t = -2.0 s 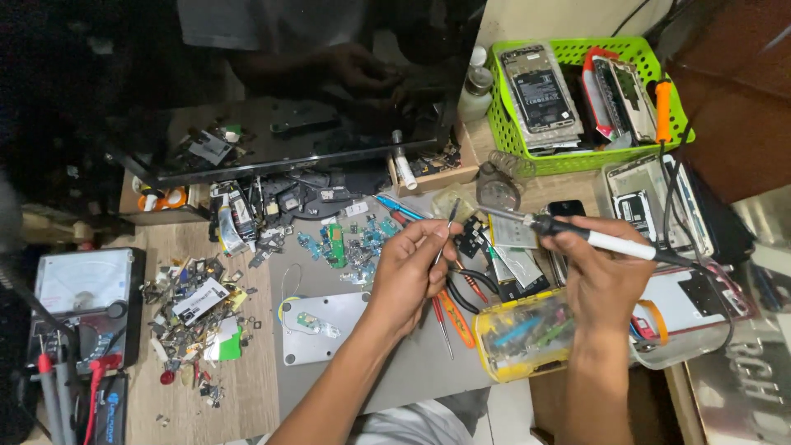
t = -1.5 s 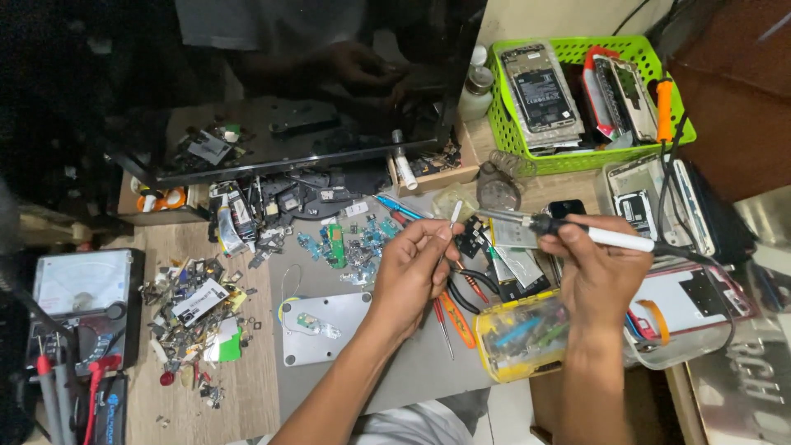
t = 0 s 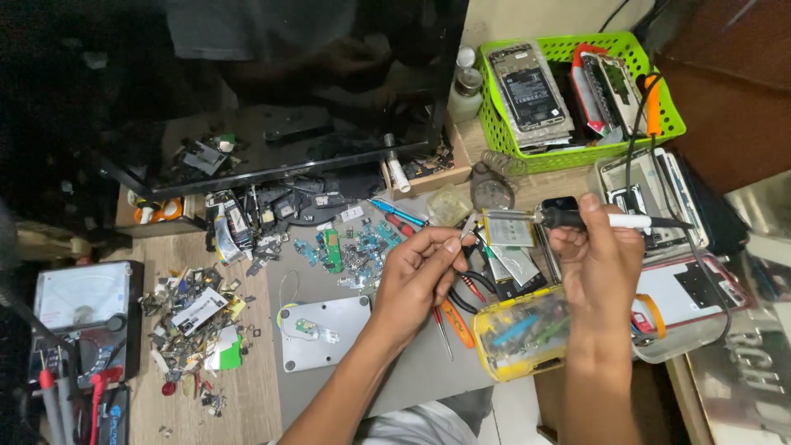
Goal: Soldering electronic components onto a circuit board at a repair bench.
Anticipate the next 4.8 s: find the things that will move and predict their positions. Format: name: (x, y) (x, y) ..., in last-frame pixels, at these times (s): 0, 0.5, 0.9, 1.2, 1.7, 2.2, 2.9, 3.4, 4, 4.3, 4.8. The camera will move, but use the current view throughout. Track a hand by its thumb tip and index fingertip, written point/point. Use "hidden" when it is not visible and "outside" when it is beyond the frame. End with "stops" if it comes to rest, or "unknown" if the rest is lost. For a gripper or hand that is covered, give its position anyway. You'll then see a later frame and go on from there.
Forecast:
white and black soldering iron: (598, 219) (599, 216) (628, 211) (625, 215) (583, 199) (562, 198) (537, 202) stops
thin silver blade tool: (450, 252) (452, 255) (434, 269) (430, 350) (395, 385) (394, 395) (380, 348) (403, 334) stops
red-handled tweezers: (440, 321) (440, 321) (440, 321) (440, 321) (440, 321) (440, 321) (440, 321) (440, 321) (440, 321) (440, 321) (430, 304)
left hand: (453, 242)/(470, 236) (455, 243)/(472, 237) (437, 255)/(453, 247) (438, 333)/(455, 319) (402, 368)/(419, 358) (398, 382)/(416, 364) (378, 363)/(357, 319) (333, 343)/(277, 314) (330, 338)/(287, 312) (333, 339)/(275, 305) (333, 339)/(282, 307)
right hand: (591, 202)/(585, 225) (589, 199)/(586, 220) (624, 190)/(621, 204) (608, 187)/(616, 203) (553, 173)/(568, 182) (532, 178)/(551, 182) (400, 368)/(400, 348) (408, 351)/(403, 347) (444, 300)/(444, 288) (429, 320)/(429, 310) (432, 321)/(430, 309)

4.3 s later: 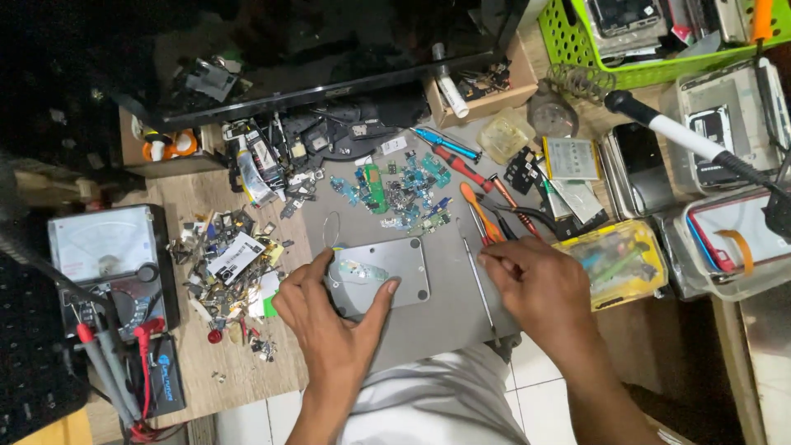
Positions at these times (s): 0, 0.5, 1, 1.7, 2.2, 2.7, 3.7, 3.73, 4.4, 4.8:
red-handled tweezers: (484, 245) (483, 244) (464, 291) (492, 303) (477, 269) (474, 270) (483, 267) (483, 267) (482, 267) (467, 297)
small green circuit board: (362, 271) (362, 271) (366, 272) (364, 280) (365, 273) (370, 275) (391, 260) (391, 260) (396, 263) (414, 262)
left hand: (392, 285)/(326, 251) (390, 285)/(333, 252) (383, 282)/(340, 259) (382, 298)/(337, 265) (370, 306)/(343, 251) (366, 289)/(354, 276) (377, 281)/(377, 258) (377, 281)/(378, 258) (381, 283)/(378, 262) (393, 283)/(395, 269)
right hand: (488, 262)/(486, 251) (488, 262)/(485, 249) (470, 299)/(465, 276) (507, 305)/(491, 285) (482, 285)/(474, 250) (475, 282)/(469, 258) (482, 275)/(481, 255) (482, 274)/(482, 253) (481, 275)/(482, 253) (429, 313)/(424, 238)

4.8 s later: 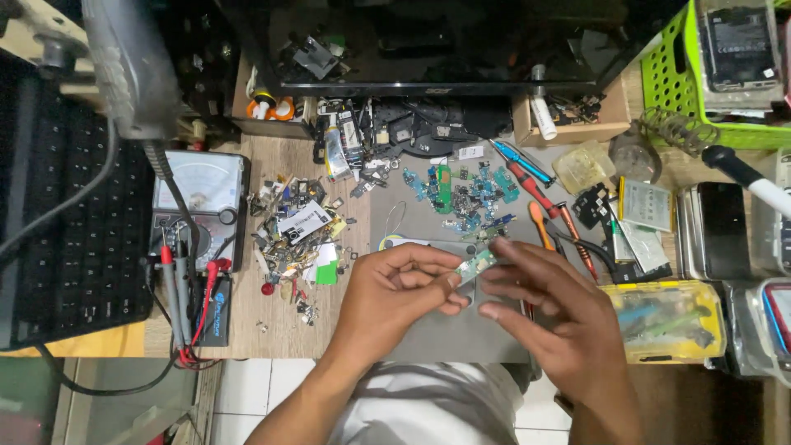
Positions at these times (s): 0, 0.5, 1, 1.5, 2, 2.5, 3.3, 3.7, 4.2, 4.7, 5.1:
small green circuit board: (476, 266) (467, 262) (471, 260) (469, 258) (471, 261) (472, 243) (465, 244) (465, 247) (491, 219) (522, 174) (524, 158)
left hand: (458, 278)/(462, 266) (453, 267)/(460, 257) (453, 265)/(461, 253) (451, 262)/(461, 253) (451, 262)/(461, 253) (458, 262)/(467, 229) (451, 260)/(462, 231) (453, 266)/(464, 232) (475, 249)/(491, 196) (517, 204)/(530, 154) (508, 182)/(529, 133)
right hand: (488, 315)/(502, 243) (473, 278)/(478, 240) (478, 274)/(484, 239) (474, 274)/(481, 241) (475, 276)/(485, 241) (482, 259)/(499, 224) (479, 260)/(491, 231) (478, 263)/(491, 233) (500, 245)/(516, 200) (519, 218)/(543, 151) (533, 200)/(549, 136)

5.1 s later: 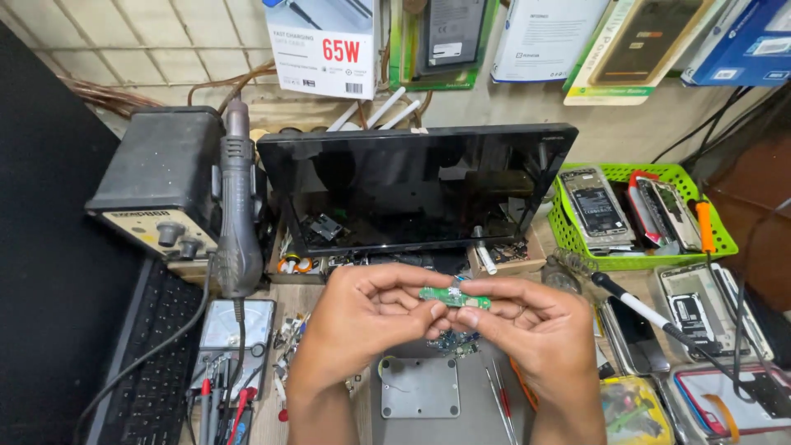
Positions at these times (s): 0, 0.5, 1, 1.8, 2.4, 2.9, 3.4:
small green circuit board: (454, 298) (455, 303) (457, 304) (459, 308) (433, 386) (434, 382) (417, 381)
left hand: (444, 311)/(453, 286) (447, 316)/(454, 293) (447, 316)/(456, 294) (453, 323)/(459, 299) (427, 394)/(434, 379) (418, 388)/(411, 379) (412, 386)/(408, 378)
right hand: (463, 319)/(466, 285) (462, 324)/(467, 292) (464, 324)/(468, 294) (469, 327)/(474, 292) (441, 395)/(439, 378) (438, 396)/(442, 375) (562, 336)/(567, 354)

